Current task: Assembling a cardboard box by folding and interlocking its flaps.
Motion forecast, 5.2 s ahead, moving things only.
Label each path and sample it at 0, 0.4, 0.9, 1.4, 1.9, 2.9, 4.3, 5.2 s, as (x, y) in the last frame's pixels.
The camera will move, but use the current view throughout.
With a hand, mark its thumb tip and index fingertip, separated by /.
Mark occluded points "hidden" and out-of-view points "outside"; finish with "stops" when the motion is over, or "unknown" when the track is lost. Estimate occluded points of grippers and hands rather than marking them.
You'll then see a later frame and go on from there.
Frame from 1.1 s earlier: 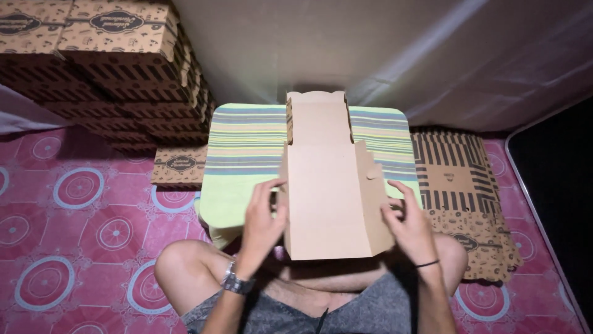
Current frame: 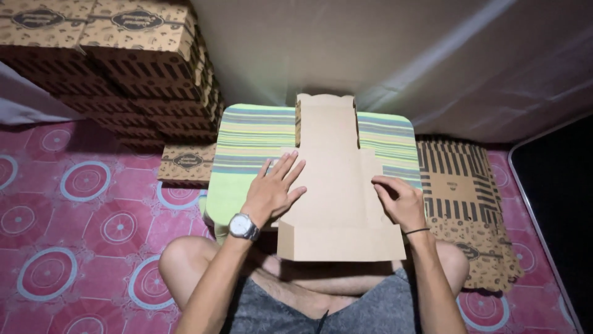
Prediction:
brown cardboard box blank with striped flaps: (332, 182) (329, 182) (325, 171) stops
left hand: (306, 187)/(304, 162) (278, 214)/(293, 200) (288, 225)/(283, 222) (313, 224)/(322, 215) (313, 216)/(322, 206) (330, 205)/(335, 210) (310, 202)/(318, 205) (306, 200)/(308, 203)
right hand: (377, 187)/(373, 180) (404, 220)/(383, 207) (387, 226)/(387, 224) (383, 224)/(366, 211) (357, 223)/(349, 220) (363, 208)/(352, 207) (357, 208)/(344, 204) (358, 212)/(346, 205)

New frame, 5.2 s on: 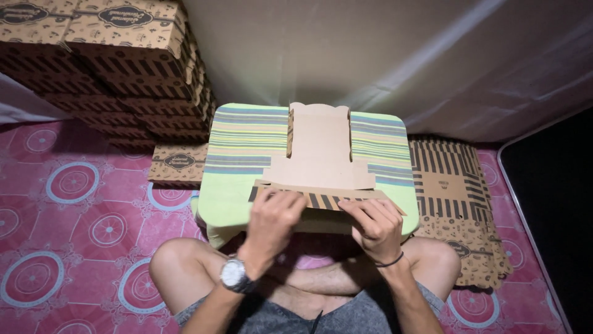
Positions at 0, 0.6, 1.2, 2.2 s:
brown cardboard box blank with striped flaps: (320, 166) (318, 169) (321, 174) (322, 178)
left hand: (302, 200)/(303, 202) (309, 214)/(314, 213) (284, 223)/(294, 210) (307, 172)/(298, 150)
right hand: (354, 211)/(341, 204) (350, 219)/(338, 211) (364, 226)/(354, 220) (351, 174)/(355, 158)

